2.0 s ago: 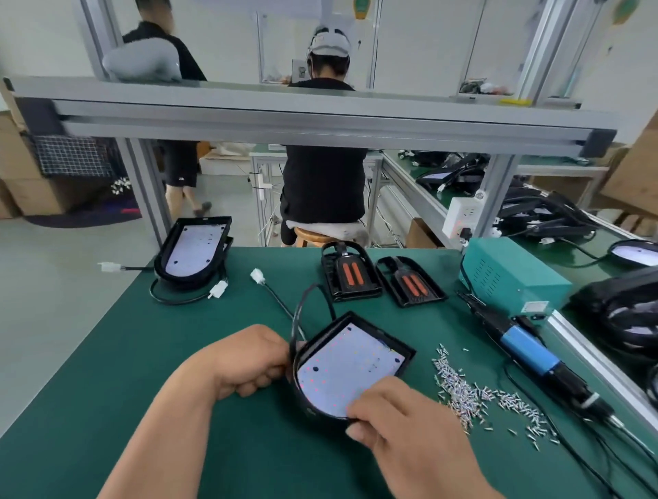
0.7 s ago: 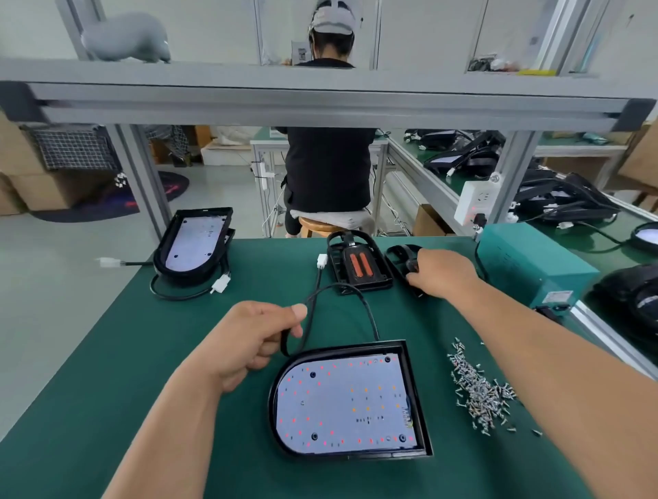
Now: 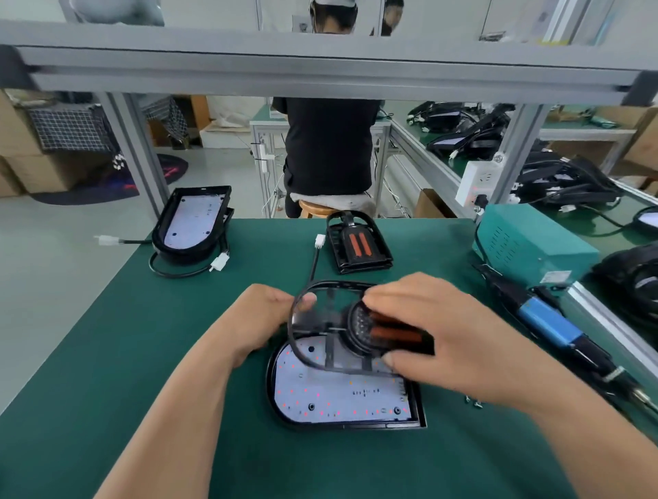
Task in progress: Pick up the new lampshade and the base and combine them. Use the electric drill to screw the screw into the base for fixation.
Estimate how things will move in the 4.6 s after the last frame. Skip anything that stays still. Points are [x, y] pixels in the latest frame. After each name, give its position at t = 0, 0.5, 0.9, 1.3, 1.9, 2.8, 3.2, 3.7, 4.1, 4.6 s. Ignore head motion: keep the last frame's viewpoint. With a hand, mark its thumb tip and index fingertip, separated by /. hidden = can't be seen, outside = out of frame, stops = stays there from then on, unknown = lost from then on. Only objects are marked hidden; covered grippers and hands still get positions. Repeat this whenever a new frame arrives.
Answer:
black lamp base with white LED board and cable: [345, 391] [337, 385] [378, 402] stops
black lampshade with two orange strips: [358, 329] [346, 380] [405, 384] stops
blue and black electric drill: [550, 323] [550, 323] [550, 323] [552, 314] [602, 252] [508, 245] [501, 247] [500, 241] [495, 250] [517, 256]
small silver screw: hidden hidden hidden hidden hidden [364, 303] [364, 306] [363, 307] [361, 306] [400, 330]
left hand: [319, 294]/[290, 325] [325, 309]/[274, 319] [284, 270]/[294, 303] [273, 272]/[280, 277] [313, 287]/[321, 288] [358, 312]/[366, 305] [360, 315]/[367, 307] [357, 313]/[362, 304] [353, 309]/[362, 303] [368, 343]/[363, 344]
right hand: [388, 352]/[368, 310] [365, 400]/[348, 368] [493, 304]/[496, 283] [525, 325]/[554, 323] [574, 229]/[556, 237] [470, 219]/[470, 224] [464, 225]/[465, 223] [469, 215]/[461, 226] [471, 227]/[459, 236] [498, 223]/[493, 227]

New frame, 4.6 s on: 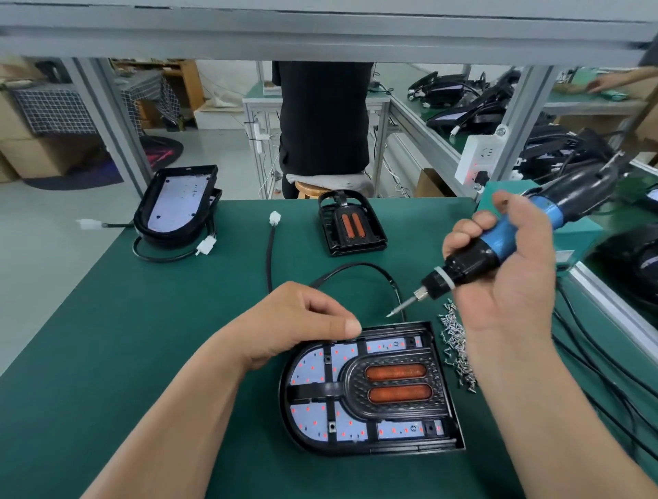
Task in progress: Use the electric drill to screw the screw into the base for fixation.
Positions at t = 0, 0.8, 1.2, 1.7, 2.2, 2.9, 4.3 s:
black lamp base with white LED board and cable: [368, 390] [372, 384] [376, 386] [387, 389] [386, 387] [383, 401] [383, 401]
blue and black electric drill: [514, 233] [505, 224] [473, 228] [461, 224] [461, 231] [494, 240] [489, 238]
small silver screw: [391, 315] [415, 336] [413, 338] [419, 342] [418, 342] hidden hidden
left hand: [356, 329]/[353, 329] [361, 328]/[343, 344] [362, 336]/[351, 348] [380, 342]/[358, 350] [379, 342]/[355, 351] [350, 300]/[350, 313] [351, 316]/[365, 310]
right hand: [498, 199]/[492, 203] [467, 210]/[463, 195] [430, 227]/[427, 198] [420, 225]/[422, 207] [419, 244]/[414, 209] [471, 218]/[472, 209] [481, 208]/[471, 210]

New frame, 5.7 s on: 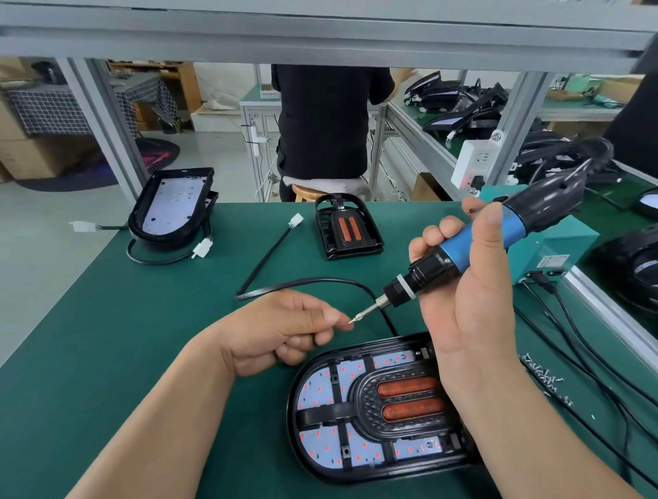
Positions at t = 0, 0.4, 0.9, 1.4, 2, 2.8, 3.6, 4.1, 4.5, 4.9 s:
blue and black electric drill: [479, 239] [432, 252] [420, 258] [389, 285] [408, 275] [471, 252] stops
small silver screw: [353, 321] [341, 367] [338, 370] [335, 377] stops
left hand: [339, 322]/[349, 332] [334, 354]/[342, 360] [335, 353]/[339, 363] [339, 357]/[335, 355] [341, 351]/[342, 364] [340, 310]/[342, 324] [340, 328]/[345, 324] [338, 326]/[344, 317] stops
right hand: [483, 209]/[459, 208] [403, 234]/[397, 219] [383, 245]/[379, 227] [336, 294]/[330, 258] [363, 284]/[352, 239] [453, 227]/[451, 221] stops

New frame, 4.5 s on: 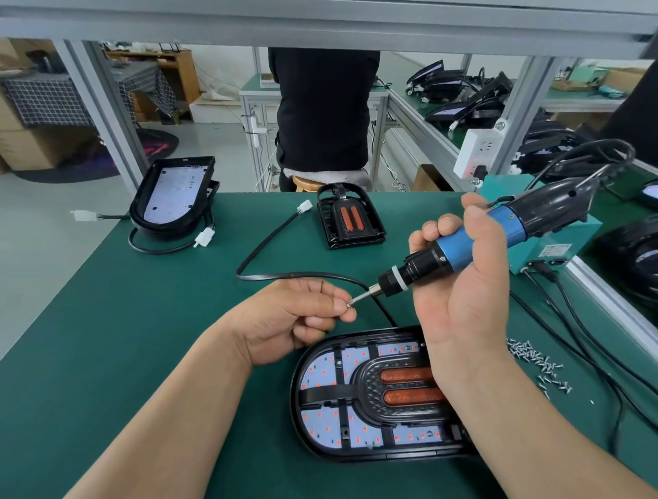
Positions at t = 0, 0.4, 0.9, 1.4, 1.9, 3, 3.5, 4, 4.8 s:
black lamp base with white LED board and cable: [378, 394] [378, 394] [378, 394] [378, 394] [378, 394] [368, 395] [362, 410] [368, 407] [381, 394]
blue and black electric drill: [478, 237] [478, 238] [478, 239] [469, 232] [483, 234] [455, 307] [424, 345] [427, 327] [499, 258]
small silver screw: [349, 303] [348, 303] [348, 305] [347, 302] [347, 308] [351, 421] [346, 434] stops
left hand: [342, 315]/[347, 307] [343, 314]/[346, 306] [345, 320]/[347, 310] [343, 315]/[345, 304] [335, 320]/[347, 325] [339, 348]/[349, 345] [336, 355]/[339, 354] [338, 354]/[342, 353] [336, 303]/[347, 308]
right hand: [458, 214]/[459, 206] [458, 214]/[459, 207] [457, 215]/[458, 210] [463, 201]/[450, 203] [481, 195]/[461, 204] [415, 302]/[399, 273] [352, 353]/[352, 307] [381, 346]/[340, 282] [487, 230]/[473, 222]

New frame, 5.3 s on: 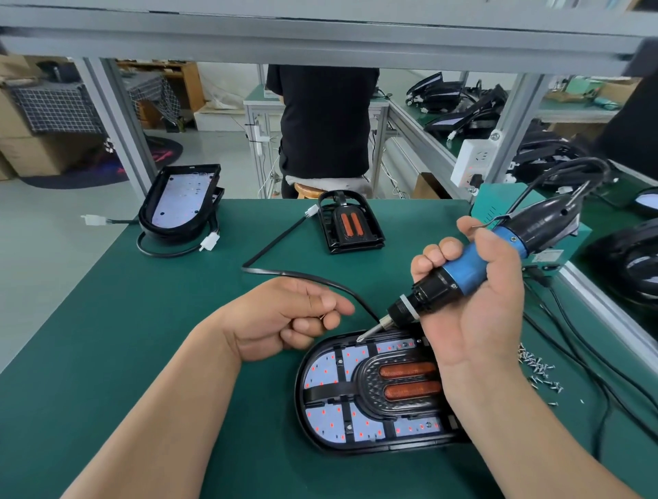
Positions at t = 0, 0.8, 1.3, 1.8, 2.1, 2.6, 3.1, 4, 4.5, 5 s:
blue and black electric drill: [481, 261] [475, 251] [473, 249] [483, 246] [485, 247] [485, 246] [483, 245] [481, 249] [550, 256] [619, 293]
small silver screw: hidden hidden hidden [350, 310] [352, 309] [351, 307] [352, 308] [352, 305] [397, 319] [450, 397]
left hand: [334, 310]/[348, 316] [340, 321]/[345, 316] [340, 317]/[346, 318] [343, 312]/[347, 313] [342, 320]/[350, 312] [342, 317]/[351, 309] [342, 318]/[351, 311] [345, 313]/[363, 303] [353, 341]/[364, 337] [351, 337]/[360, 333]
right hand: [465, 235]/[456, 226] [462, 223]/[456, 219] [460, 221]/[455, 218] [472, 217]/[468, 219] [477, 216]/[469, 218] [476, 216]/[469, 217] [473, 216]/[466, 217] [487, 218]/[466, 226] [562, 219]/[533, 228] [613, 264]/[585, 256]

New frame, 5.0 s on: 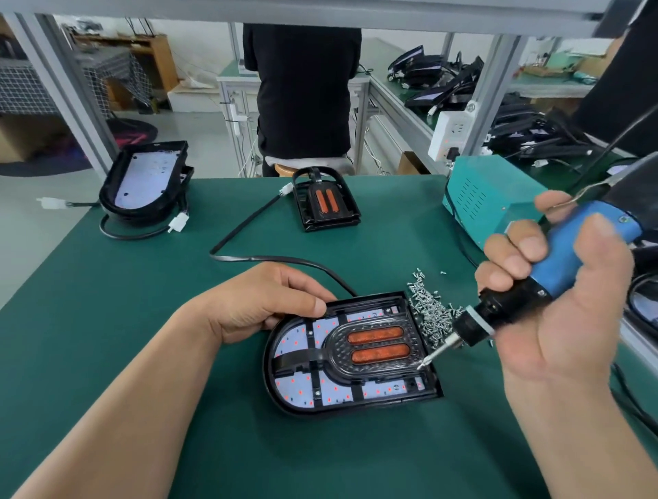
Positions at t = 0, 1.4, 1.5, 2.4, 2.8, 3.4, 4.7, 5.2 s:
blue and black electric drill: [576, 252] [520, 288] [517, 289] [622, 239] [567, 253] [504, 262] [527, 261] [527, 261]
small silver screw: [422, 365] [413, 388] [413, 389] [418, 385] hidden hidden hidden hidden
left hand: [321, 312]/[332, 308] [326, 311]/[335, 309] [326, 313]/[336, 309] [329, 305]/[335, 312] [307, 251]/[326, 289] [311, 253]/[313, 284] [306, 245]/[306, 260] [305, 280]/[336, 271]
right hand: [572, 223]/[545, 217] [471, 294]/[452, 262] [471, 296]/[441, 260] [635, 203]/[595, 215] [536, 247]/[541, 246] [484, 275]/[504, 247] [281, 269]/[286, 191] [336, 291]/[344, 302]

